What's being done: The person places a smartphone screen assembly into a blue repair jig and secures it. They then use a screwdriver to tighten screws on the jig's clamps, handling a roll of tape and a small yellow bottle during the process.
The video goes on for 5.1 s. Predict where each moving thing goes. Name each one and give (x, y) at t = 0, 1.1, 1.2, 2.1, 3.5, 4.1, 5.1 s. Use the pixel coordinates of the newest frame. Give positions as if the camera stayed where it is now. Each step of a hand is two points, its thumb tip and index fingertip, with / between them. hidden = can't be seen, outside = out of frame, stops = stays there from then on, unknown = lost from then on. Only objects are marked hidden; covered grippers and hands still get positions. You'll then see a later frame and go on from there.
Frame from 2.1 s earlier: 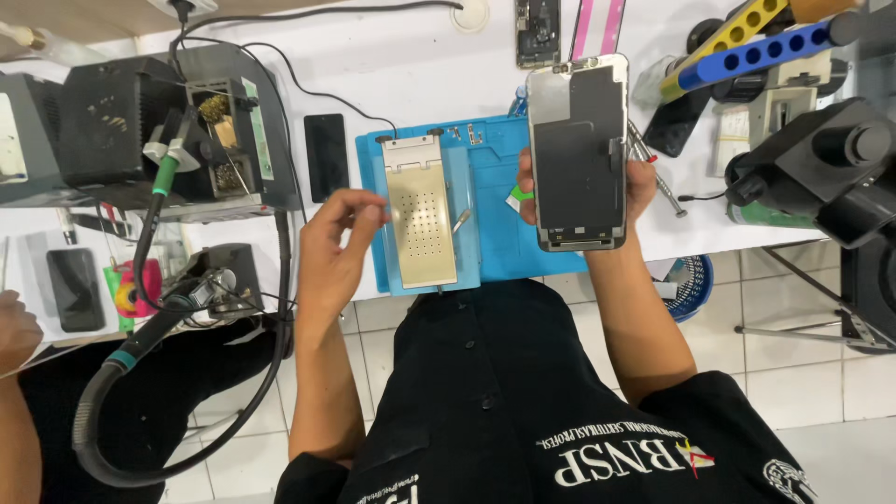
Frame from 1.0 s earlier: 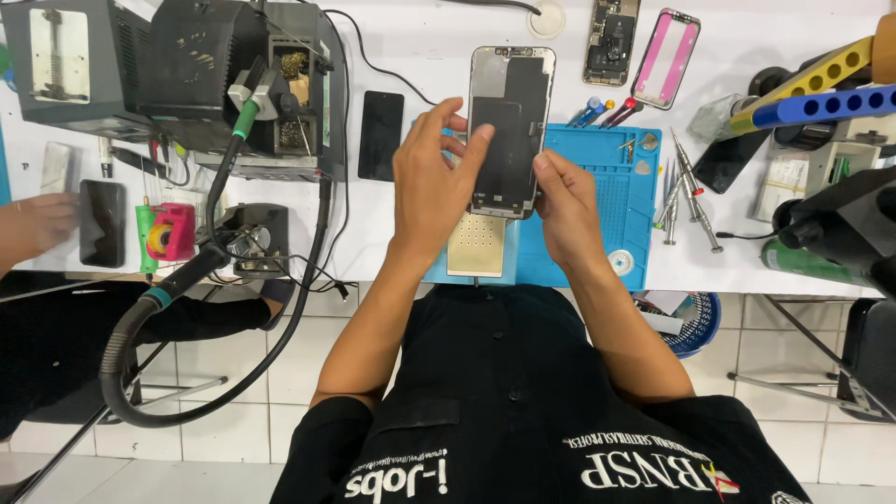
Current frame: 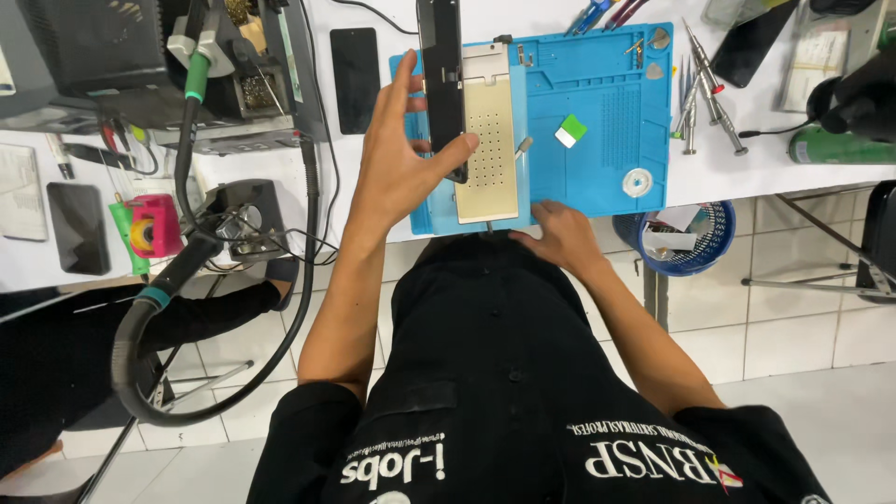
smartphone screen assembly: (442, 84) (458, 121) (466, 128) (463, 184) (478, 151) stops
left hand: (474, 146)/(413, 62) (480, 204)/(436, 113) (497, 198)/(431, 111) (443, 219)/(428, 186) (457, 178)/(450, 167) (457, 178)/(450, 167) (457, 172)/(442, 137)
right hand: (512, 244)/(534, 225) (547, 184)/(536, 178) (510, 181)/(506, 168) (502, 204)/(502, 196) (515, 173)/(516, 169) (514, 173)/(516, 169) (520, 159)/(522, 133)

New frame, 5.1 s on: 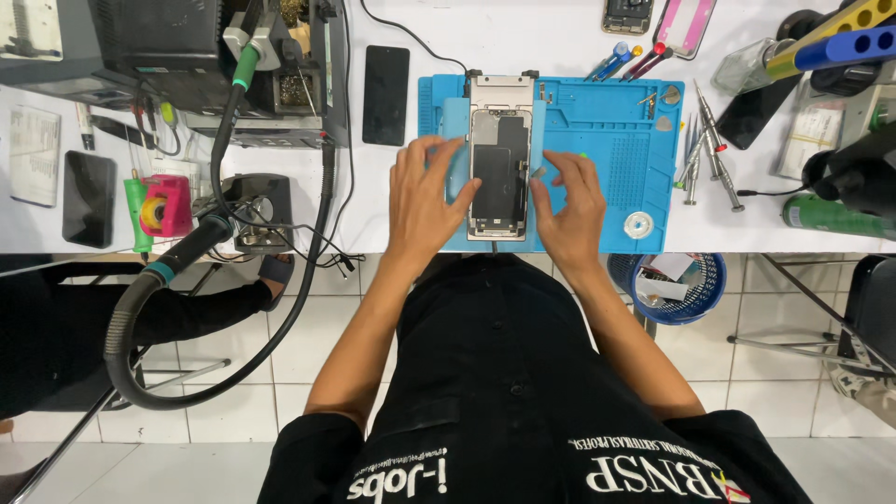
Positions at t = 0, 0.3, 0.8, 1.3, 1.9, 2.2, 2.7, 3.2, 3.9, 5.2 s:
smartphone screen assembly: (498, 172) (500, 172) (500, 172) (502, 173) (505, 174) (509, 179) (518, 175) stops
small white spool: (637, 224) (637, 224) (637, 224) (637, 224) (637, 224) (637, 224) (637, 224) (648, 229) (805, 260) (875, 210)
left hand: (476, 188)/(467, 153) (504, 186)/(505, 126) (506, 171)/(506, 110) (505, 168)/(512, 112) (506, 171)/(513, 118) (510, 173)/(519, 121) (525, 166)/(546, 112) (538, 169)/(557, 100) (779, 288)/(822, 209) (441, 11)/(428, 70)
right hand: (538, 183)/(543, 159) (530, 165)/(527, 118) (534, 156)/(534, 106) (534, 157)/(530, 111) (530, 155)/(523, 113) (565, 166)/(582, 118) (609, 213)/(636, 181) (630, 233)/(670, 234) (881, 271)/(795, 274) (878, 248)/(850, 186)

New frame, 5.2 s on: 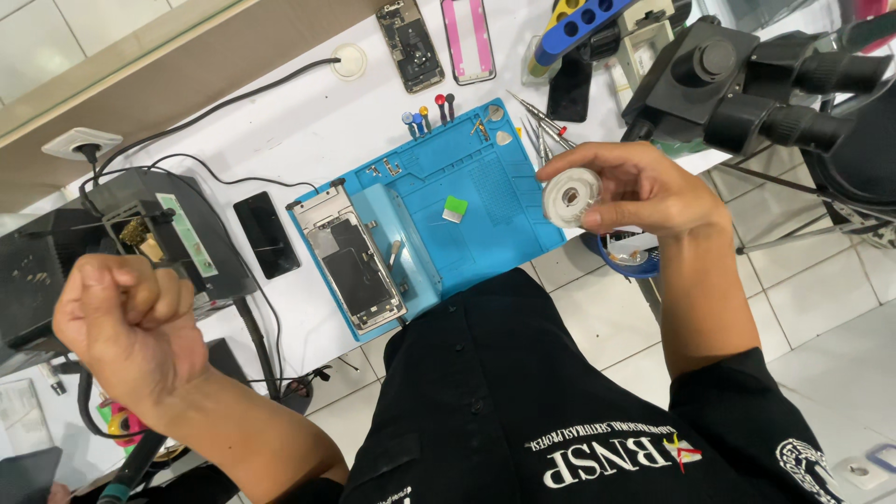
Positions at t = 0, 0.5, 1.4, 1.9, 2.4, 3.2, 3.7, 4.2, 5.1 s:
small white spool: (571, 197) (511, 179) (493, 219) (483, 240) stops
left hand: (91, 273)/(129, 300) outside (419, 315)/(463, 331) (240, 126)/(295, 102) (399, 206)/(423, 192) (392, 252)/(390, 237) (400, 244)/(400, 236) (388, 225)/(391, 222) (374, 242)/(379, 239)
right hand: (585, 230)/(544, 186) (523, 187)/(504, 171) (482, 248)/(502, 276) (423, 151)/(413, 177) (410, 161)/(396, 172) (387, 207)/(378, 219) (402, 194)/(394, 208) (397, 189)/(390, 202) (426, 162)/(423, 148)

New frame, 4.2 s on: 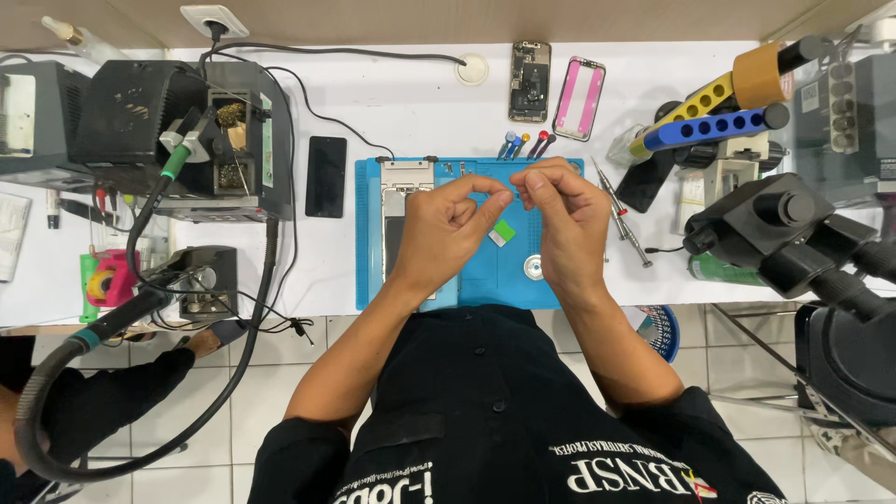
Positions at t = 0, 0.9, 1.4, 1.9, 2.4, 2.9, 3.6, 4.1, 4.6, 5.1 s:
gold precision screwdriver: (519, 147) (519, 147) (519, 153) (568, 149) (572, 200) (555, 196) (555, 226) (569, 232) (586, 239) (577, 243)
left hand: (507, 206)/(509, 205) (476, 217)/(480, 217) (483, 220)/(485, 220) (508, 214)/(509, 219) (540, 215)/(538, 216) (530, 216)/(530, 216) (524, 225)/(532, 209) (535, 245)/(549, 243) (532, 252)/(539, 253) (520, 248)/(522, 245)
right hand: (532, 180)/(515, 188) (508, 181)/(509, 168) (506, 158)/(513, 158) (551, 181)/(539, 163) (566, 211)/(536, 235) (545, 198)/(545, 247) (558, 209)/(557, 270) (554, 232)/(594, 279) (579, 228)/(581, 283) (576, 237)/(555, 285)

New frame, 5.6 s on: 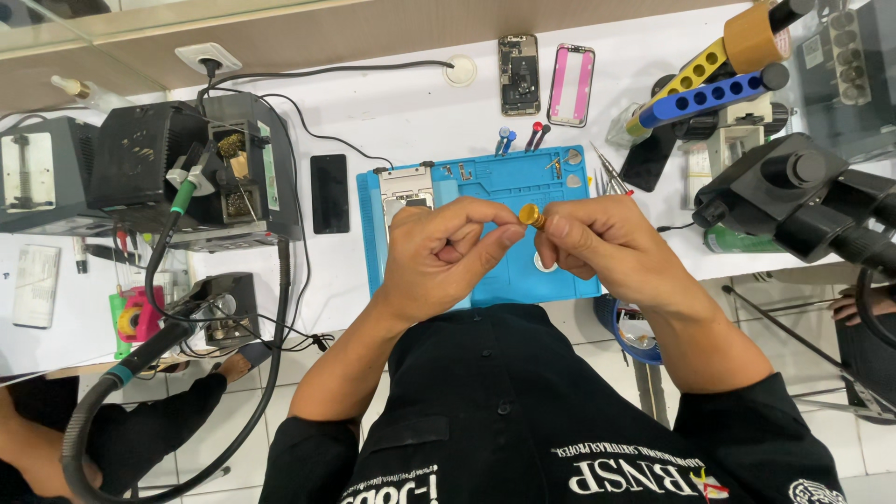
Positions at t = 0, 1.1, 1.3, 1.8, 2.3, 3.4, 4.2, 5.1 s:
gold precision screwdriver: (539, 220) (631, 207) (620, 230) (630, 210) (644, 218) (622, 233) (620, 245) (624, 225)
left hand: (514, 238)/(516, 232) (594, 224)/(597, 225) (610, 238)/(611, 237) (610, 248)/(605, 246) (611, 253)/(610, 249) (604, 263)/(602, 259) (594, 241)/(592, 242) (594, 231)/(587, 232)
right hand: (555, 226)/(545, 275) (649, 216)/(683, 257) (629, 244)/(678, 263) (644, 226)/(688, 249) (659, 230)/(691, 261) (629, 247)/(670, 259) (635, 259)/(666, 272) (634, 239)/(671, 262)

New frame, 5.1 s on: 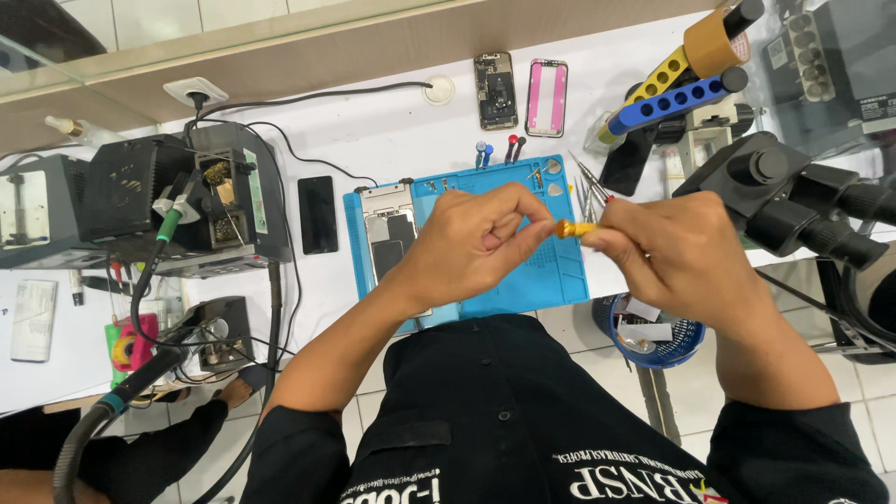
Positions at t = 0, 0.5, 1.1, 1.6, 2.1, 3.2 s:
gold precision screwdriver: (582, 230) (571, 219) (556, 213) (552, 214) (572, 207) (605, 142)
left hand: (551, 237)/(547, 239) (543, 238)/(540, 238) (527, 251)/(523, 249) (515, 248)/(517, 242) (539, 241)/(540, 237) (549, 243)/(551, 162)
right hand: (591, 243)/(631, 264) (584, 237)/(596, 243) (566, 233)/(577, 227) (564, 233)/(573, 225) (586, 220)/(592, 219) (620, 151)/(601, 170)

